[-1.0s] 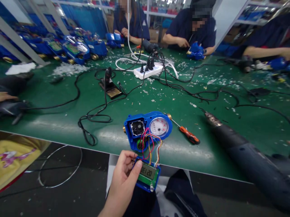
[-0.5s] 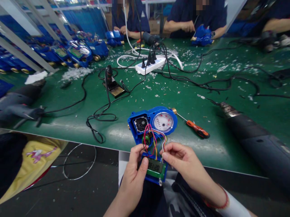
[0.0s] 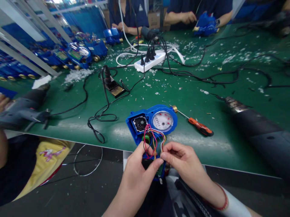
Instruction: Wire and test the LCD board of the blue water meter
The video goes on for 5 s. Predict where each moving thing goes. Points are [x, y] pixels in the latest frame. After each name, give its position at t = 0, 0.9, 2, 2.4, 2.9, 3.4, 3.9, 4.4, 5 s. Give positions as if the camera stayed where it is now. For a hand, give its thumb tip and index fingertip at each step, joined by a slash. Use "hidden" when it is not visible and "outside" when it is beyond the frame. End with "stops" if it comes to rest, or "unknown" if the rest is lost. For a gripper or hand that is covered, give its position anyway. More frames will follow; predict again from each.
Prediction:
green LCD board in blue cover: [155, 169] [156, 166] [155, 161] [153, 156] [154, 153] [153, 152] [153, 150] [153, 153] [154, 157]
bundle of colored wires: [153, 142] [151, 142] [148, 141] [151, 141] [149, 143] [148, 143] [147, 139] stops
left hand: [159, 156]/[154, 154] [161, 154]/[160, 158] [157, 150]/[155, 159] [156, 151]/[158, 152] [153, 147]/[154, 157] [153, 147]/[155, 149] [151, 139]/[149, 144] [144, 136]/[142, 142] [147, 136]/[145, 143]
right hand: [159, 155]/[164, 158] [163, 152]/[166, 159] [163, 148]/[165, 155] [164, 150]/[165, 157] [165, 144]/[166, 152] [160, 145]/[158, 143] [161, 137]/[163, 144] [170, 134]/[169, 134] [160, 148]/[160, 152]

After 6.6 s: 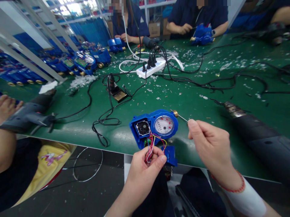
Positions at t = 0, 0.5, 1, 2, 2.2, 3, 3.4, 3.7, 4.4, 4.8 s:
green LCD board in blue cover: [167, 157] [161, 159] [158, 163] [160, 168] [160, 167] [158, 171] stops
bundle of colored wires: [153, 148] [156, 146] [154, 145] [154, 138] stops
left hand: [166, 155]/[162, 161] [166, 162]/[162, 145] [161, 155]/[162, 152] [162, 154]/[162, 154] [163, 152]/[163, 154] [163, 152]/[161, 149] [169, 153]/[164, 154] stops
right hand: [188, 124]/[190, 139] [166, 138]/[171, 148] [164, 153]/[163, 157] [166, 143]/[169, 150] [168, 142]/[171, 150] [166, 147]/[166, 152] [167, 145]/[169, 152] [171, 141]/[171, 151] [174, 139]/[173, 144] [168, 144]/[169, 152]

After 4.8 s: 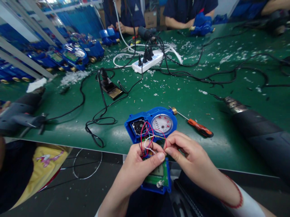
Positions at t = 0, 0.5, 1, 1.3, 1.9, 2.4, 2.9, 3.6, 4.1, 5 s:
left hand: [165, 154]/[162, 157] [166, 154]/[161, 158] [166, 153]/[161, 157] [167, 155]/[160, 158] [166, 155]/[160, 157] [160, 155]/[156, 157] [164, 153]/[161, 158] [160, 153]/[159, 159] [162, 150]/[161, 154] [164, 150]/[162, 155]
right hand: [166, 145]/[167, 153] [177, 137]/[176, 143] [169, 143]/[169, 152] [180, 130]/[181, 139] [165, 136]/[167, 145] [167, 143]/[165, 149] [166, 137]/[169, 146] [167, 153]/[170, 158] [168, 150]/[170, 157] [158, 146]/[164, 148]

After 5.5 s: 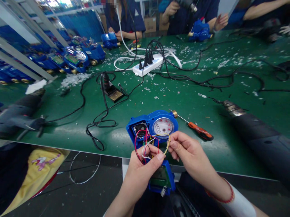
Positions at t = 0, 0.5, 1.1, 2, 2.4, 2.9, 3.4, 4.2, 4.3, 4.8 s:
green LCD board in blue cover: [160, 178] [160, 178] [160, 176] [160, 177] [160, 179] [160, 178] [160, 178] [156, 179] [153, 178] [148, 177]
bundle of colored wires: [151, 145] [152, 144] [151, 145] [153, 146] [154, 147] [155, 147] [156, 148] [154, 147] [155, 147] [156, 148]
left hand: [163, 153]/[161, 158] [164, 154]/[162, 162] [162, 150]/[160, 155] [161, 147]/[160, 152] [159, 146]/[159, 153] [158, 148]/[160, 160] [167, 160]/[164, 165] [159, 164]/[154, 147] [150, 167]/[147, 148] [135, 186]/[139, 168]
right hand: [168, 139]/[170, 148] [175, 135]/[174, 146] [166, 151]/[166, 153] [163, 159]/[166, 163] [165, 157]/[165, 163] [162, 160]/[166, 164] [166, 158]/[170, 162] [162, 170]/[167, 167] [162, 173]/[166, 167] [160, 172]/[163, 165]

